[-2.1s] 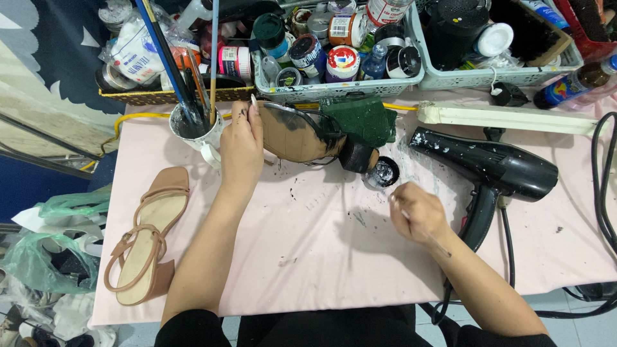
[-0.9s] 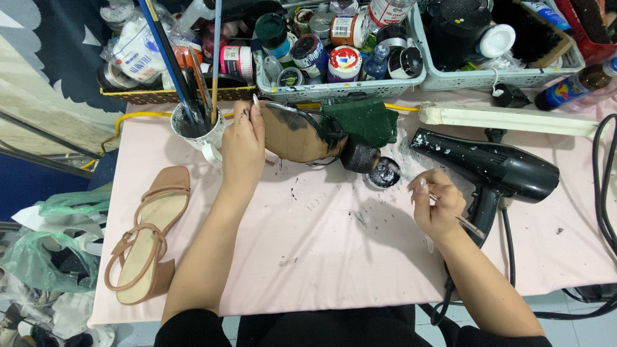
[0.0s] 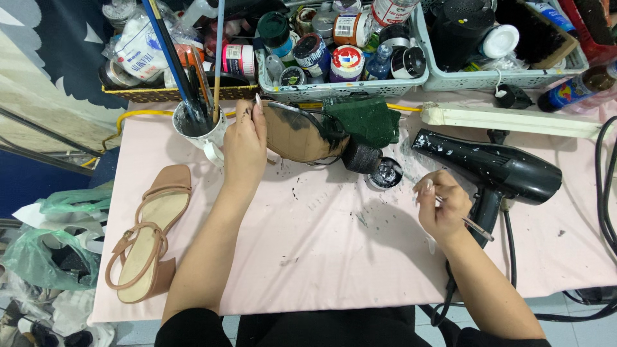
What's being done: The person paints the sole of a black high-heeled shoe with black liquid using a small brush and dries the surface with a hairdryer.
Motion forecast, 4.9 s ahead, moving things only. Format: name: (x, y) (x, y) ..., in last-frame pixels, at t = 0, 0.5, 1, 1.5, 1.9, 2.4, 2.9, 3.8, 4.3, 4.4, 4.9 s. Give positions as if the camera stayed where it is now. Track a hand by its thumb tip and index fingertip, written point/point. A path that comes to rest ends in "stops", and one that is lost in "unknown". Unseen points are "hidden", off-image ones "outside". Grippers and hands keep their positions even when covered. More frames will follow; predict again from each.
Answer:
black high-heeled shoe with tan sole: (307, 135) (307, 135) (307, 135) (306, 135) (303, 134) (293, 136) stops
small thin paintbrush: (441, 200) (435, 198) (440, 195) (432, 208) (437, 159) (399, 154) (399, 154) hidden hidden hidden hidden
black hairdryer: (497, 170) (497, 170) (497, 170) (497, 170) (497, 170) (501, 167) (512, 175) (475, 176) (479, 180) (477, 181) (463, 198)
left hand: (260, 106)/(256, 112) (260, 106)/(257, 112) (260, 106)/(256, 112) (259, 106)/(257, 113) (254, 103)/(254, 114) (247, 104)/(245, 115) stops
right hand: (427, 181)/(434, 191) (425, 179)/(435, 191) (431, 178)/(438, 188) (422, 186)/(430, 198) (434, 164)/(435, 161) (478, 191)/(500, 185) (484, 217)/(496, 209) (471, 214)/(491, 202) (470, 216)/(490, 205) (472, 216)/(491, 206) (450, 220)/(481, 204)

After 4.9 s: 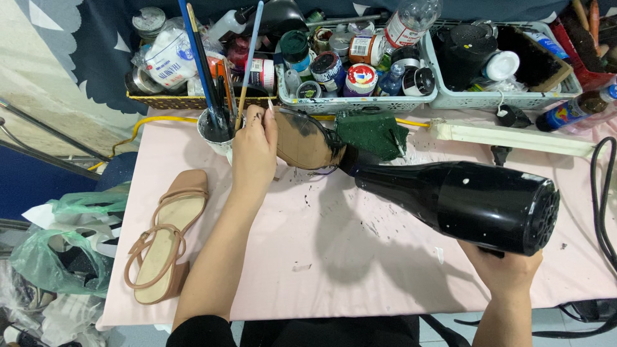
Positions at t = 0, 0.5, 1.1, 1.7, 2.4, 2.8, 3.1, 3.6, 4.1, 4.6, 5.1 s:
black hairdryer: (472, 203) (503, 194) (504, 181) (471, 202) (486, 205) (485, 200) (476, 208) (487, 199) (488, 200) (483, 198) (482, 203)
right hand: (458, 225)/(488, 210) (489, 221)/(510, 212) (490, 215)/(513, 207) (461, 221)/(491, 208) (472, 231)/(495, 219) (478, 233)/(497, 225) (459, 230)/(491, 216) (469, 215)/(502, 208) (482, 232)/(500, 221) (475, 225)/(500, 212) (463, 223)/(496, 205)

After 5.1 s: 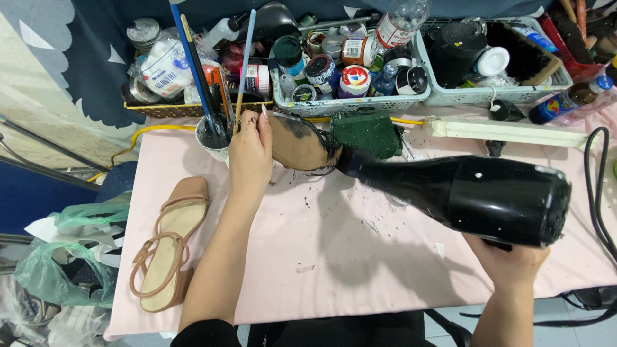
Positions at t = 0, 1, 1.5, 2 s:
black hairdryer: (478, 198) (490, 195) (512, 171) (509, 177)
right hand: (461, 218)/(493, 199) (480, 224)/(499, 212) (490, 204)/(513, 199) (498, 209)/(530, 206)

